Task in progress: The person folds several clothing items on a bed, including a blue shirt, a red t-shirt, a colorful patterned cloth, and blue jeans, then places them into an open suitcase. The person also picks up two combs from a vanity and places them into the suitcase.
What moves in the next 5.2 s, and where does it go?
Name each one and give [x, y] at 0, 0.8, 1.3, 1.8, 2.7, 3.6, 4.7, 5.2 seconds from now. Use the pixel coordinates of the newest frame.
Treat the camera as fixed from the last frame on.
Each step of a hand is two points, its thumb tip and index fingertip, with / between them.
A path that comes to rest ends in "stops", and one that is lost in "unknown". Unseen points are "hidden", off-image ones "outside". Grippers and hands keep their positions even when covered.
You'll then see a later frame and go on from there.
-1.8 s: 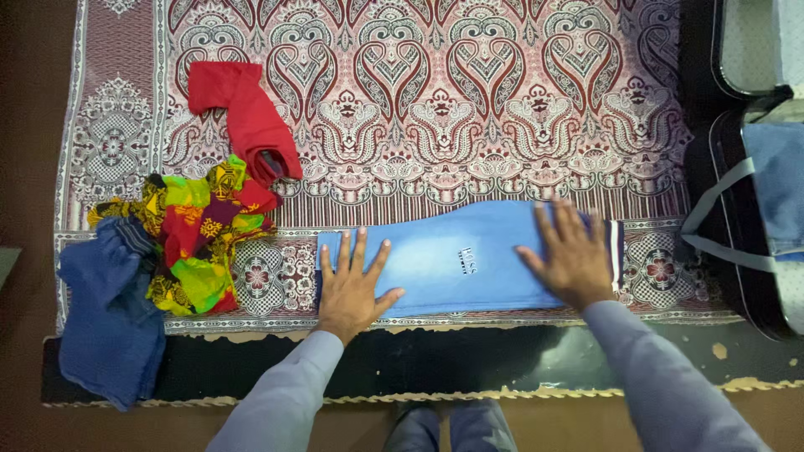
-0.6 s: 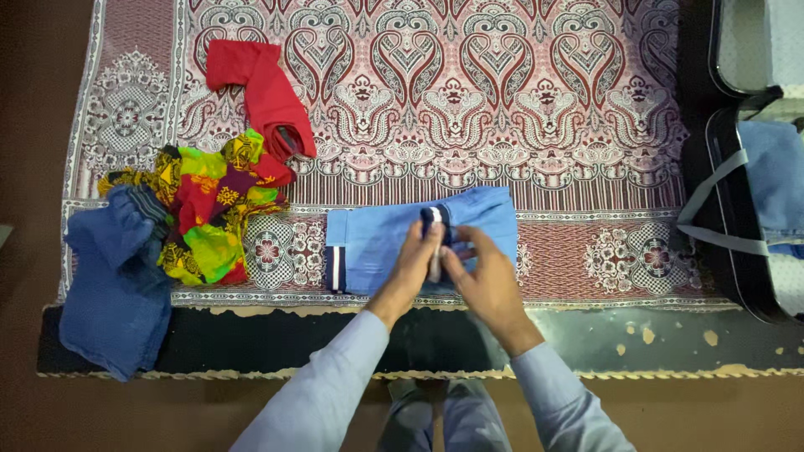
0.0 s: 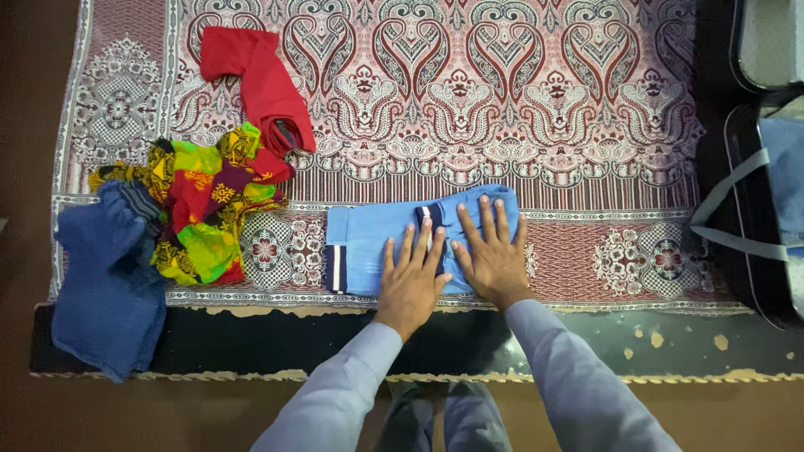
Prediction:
light blue garment with striped band: [423, 244] [404, 241] [367, 243] [365, 247] [342, 279] outside outside outside
left hand: [451, 277]/[440, 228] [434, 248]/[420, 209] [361, 258]/[333, 217] [378, 278]/[346, 233] [345, 299]/[322, 253] outside/[764, 414] outside outside
right hand: [455, 245]/[462, 205] [451, 231]/[444, 230] [365, 248]/[363, 208] [366, 246]/[371, 208] [350, 341]/[339, 282] outside outside outside

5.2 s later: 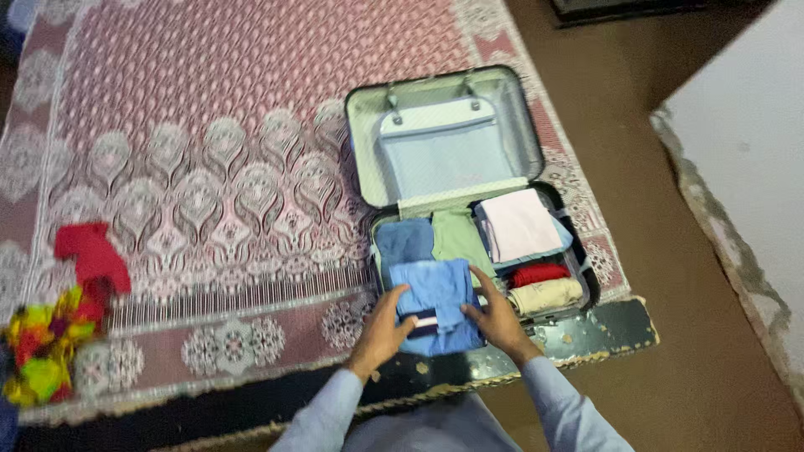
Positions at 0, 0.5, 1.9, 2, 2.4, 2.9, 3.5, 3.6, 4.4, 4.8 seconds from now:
light blue garment with striped band: [436, 305] [423, 244] [411, 262] stops
left hand: [414, 320]/[404, 286] [419, 264]/[410, 230] [403, 289]/[378, 247] [391, 293]/[358, 252] [330, 357]/[267, 332] outside outside outside outside outside
right hand: [463, 310]/[472, 267] [445, 254]/[437, 225] [450, 264]/[447, 223] [460, 263]/[458, 220] [470, 271]/[468, 218] [366, 308]/[359, 250] [163, 389]/[139, 332] [130, 387]/[104, 333] [81, 355]/[83, 323] [127, 346]/[124, 327]

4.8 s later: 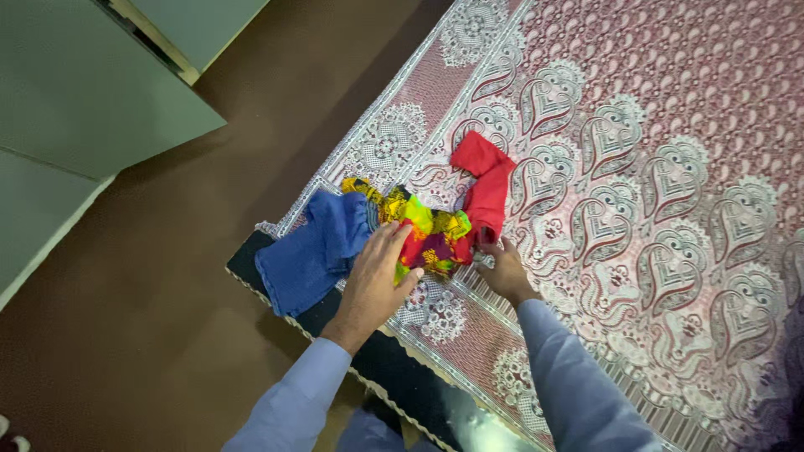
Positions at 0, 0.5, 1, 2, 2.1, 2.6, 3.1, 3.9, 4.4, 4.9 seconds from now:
red t-shirt: [487, 182] [492, 189] [507, 254] [603, 300] [627, 310] [632, 329] outside [601, 421] [655, 400] outside
left hand: [420, 273]/[405, 226] [426, 267]/[413, 224] [482, 288]/[478, 225] [564, 243]/[560, 202] [571, 213]/[562, 179] [590, 153]/[581, 130] outside/[743, 406] [595, 424]/[587, 388] [520, 326]/[530, 309] [653, 287]/[666, 277]
right hand: [479, 270]/[484, 248] [498, 235]/[499, 230] [544, 211]/[535, 201] outside outside outside outside outside outside outside

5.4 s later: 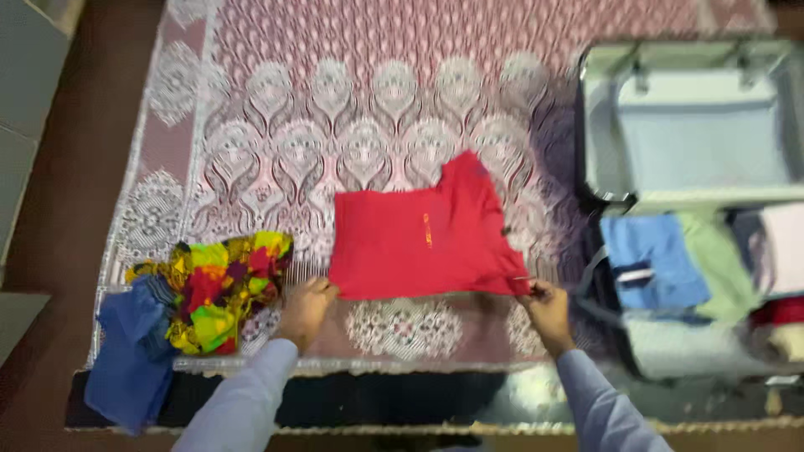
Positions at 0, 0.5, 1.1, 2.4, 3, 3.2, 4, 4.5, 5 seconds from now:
red t-shirt: [427, 239] [420, 271] [427, 264] [452, 281] [459, 273] [464, 272] [465, 273] [458, 275] [454, 274]
left hand: [326, 299]/[336, 289] [358, 321]/[351, 309] [390, 246]/[372, 218] [391, 309]/[393, 300] [499, 313]/[504, 291] [517, 330]/[517, 309] [517, 323]/[516, 302] [509, 290]/[502, 286] [513, 317]/[508, 278]
right hand: [518, 292]/[518, 291] [518, 320]/[514, 309] [453, 221]/[466, 194] [531, 303]/[536, 294] [523, 324]/[521, 318] [542, 324]/[536, 318] [548, 323]/[539, 305] [533, 296]/[536, 294] [520, 282]/[537, 270]

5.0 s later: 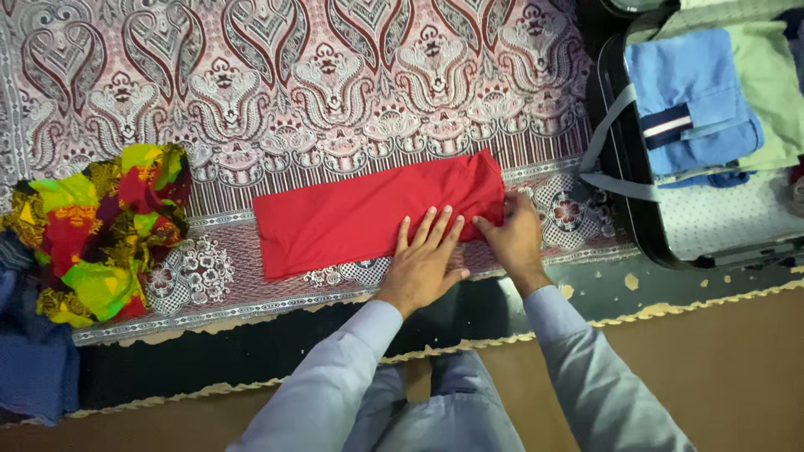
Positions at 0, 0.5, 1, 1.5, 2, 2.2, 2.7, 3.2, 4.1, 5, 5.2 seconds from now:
red t-shirt: [379, 215] [356, 218] [356, 217] [327, 224] [321, 221] [312, 218] [323, 228] [308, 289] outside outside outside
left hand: [464, 274]/[457, 218] [370, 201]/[378, 198] [348, 223]/[338, 210] [329, 237]/[309, 207] [318, 259]/[277, 229] [324, 245]/[287, 207] [308, 227]/[265, 194] [294, 291]/[298, 277] outside outside outside
right hand: [477, 219]/[503, 199] [388, 246]/[397, 214] [412, 203]/[427, 180] [351, 213]/[343, 182] [325, 241]/[320, 197] [323, 236]/[321, 193] [352, 214]/[379, 180] [317, 313]/[324, 286] outside outside outside

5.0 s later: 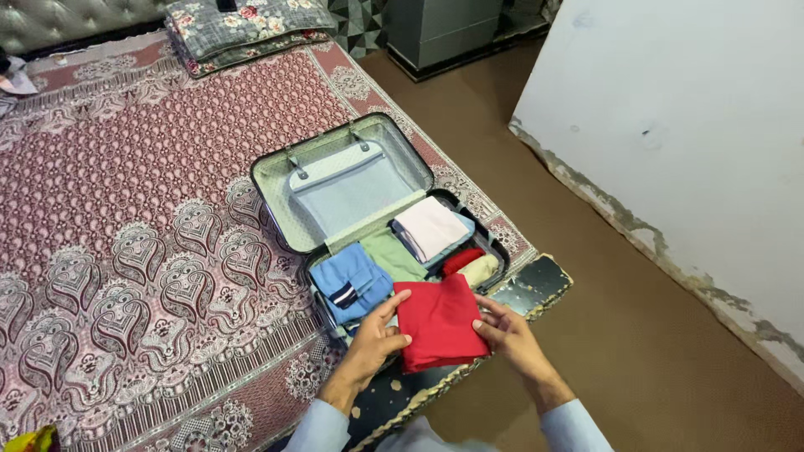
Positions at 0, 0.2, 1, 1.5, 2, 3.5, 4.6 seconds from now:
red t-shirt: [440, 323] [436, 308] [423, 237] [423, 229] [420, 233] hidden hidden
colorful patterned cloth: [31, 441] [31, 441] [31, 441] [31, 441] [31, 441] [31, 441] outside
left hand: [410, 341]/[409, 293] [408, 329]/[403, 283] [411, 268]/[381, 238] [425, 292]/[387, 271] [397, 325]/[348, 307] outside outside
right hand: [475, 323]/[468, 296] [468, 304]/[461, 287] [448, 235]/[448, 223] [416, 260]/[404, 235] [412, 270]/[398, 244] outside outside

